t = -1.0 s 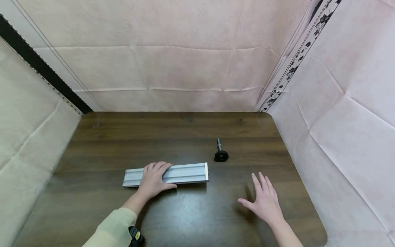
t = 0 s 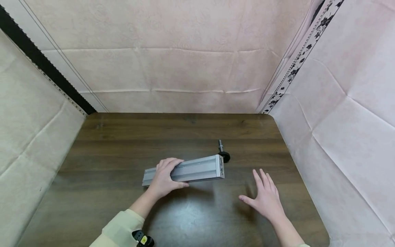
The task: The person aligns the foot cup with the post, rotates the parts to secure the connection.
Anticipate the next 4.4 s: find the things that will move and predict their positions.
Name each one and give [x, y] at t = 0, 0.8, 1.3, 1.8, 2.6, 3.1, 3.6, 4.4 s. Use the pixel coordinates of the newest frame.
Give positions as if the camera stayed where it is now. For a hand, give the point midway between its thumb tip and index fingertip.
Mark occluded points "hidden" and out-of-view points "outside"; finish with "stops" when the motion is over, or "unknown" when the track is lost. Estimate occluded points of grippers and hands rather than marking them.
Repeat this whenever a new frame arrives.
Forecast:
silver aluminum profile post: [184, 171] [194, 169] [196, 171] [197, 172] [191, 177] [186, 178] stops
left hand: [185, 173] [188, 175] [191, 178] [193, 179] [189, 181] stops
right hand: [245, 183] [243, 181] [238, 178] [231, 175] unknown

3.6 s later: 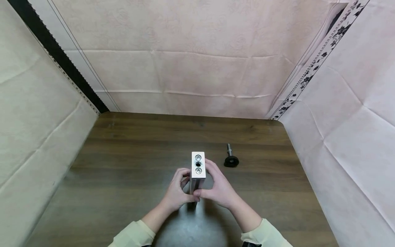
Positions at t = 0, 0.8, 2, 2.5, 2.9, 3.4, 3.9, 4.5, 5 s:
black foot cup with threaded stem: [231, 159] [231, 159] [231, 159] [231, 159] [231, 160] [232, 161] [238, 163] [244, 139] [235, 131]
right hand: [193, 179] [193, 178] [222, 161] [234, 162] [230, 162] [230, 163] [237, 163] [241, 135] [230, 127]

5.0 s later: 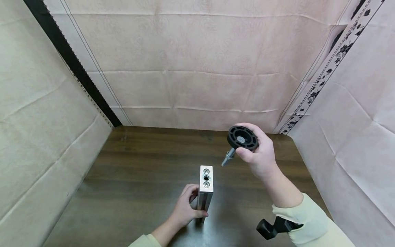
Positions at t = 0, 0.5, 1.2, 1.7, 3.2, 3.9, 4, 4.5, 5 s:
black foot cup with threaded stem: [241, 141] [227, 144] [215, 153] stops
right hand: [236, 137] [221, 142] [207, 151] [204, 154] [207, 153] [207, 154] [207, 153] [207, 154] [211, 151]

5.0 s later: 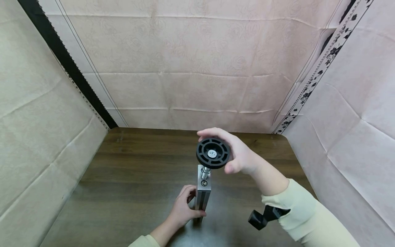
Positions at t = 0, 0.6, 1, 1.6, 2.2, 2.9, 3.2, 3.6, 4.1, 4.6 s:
black foot cup with threaded stem: [212, 154] [212, 154] [210, 157] [208, 161] stops
right hand: [209, 150] [206, 152] [204, 158] [201, 162] [201, 163] [199, 163] [202, 165] [201, 164] [201, 165] [200, 160]

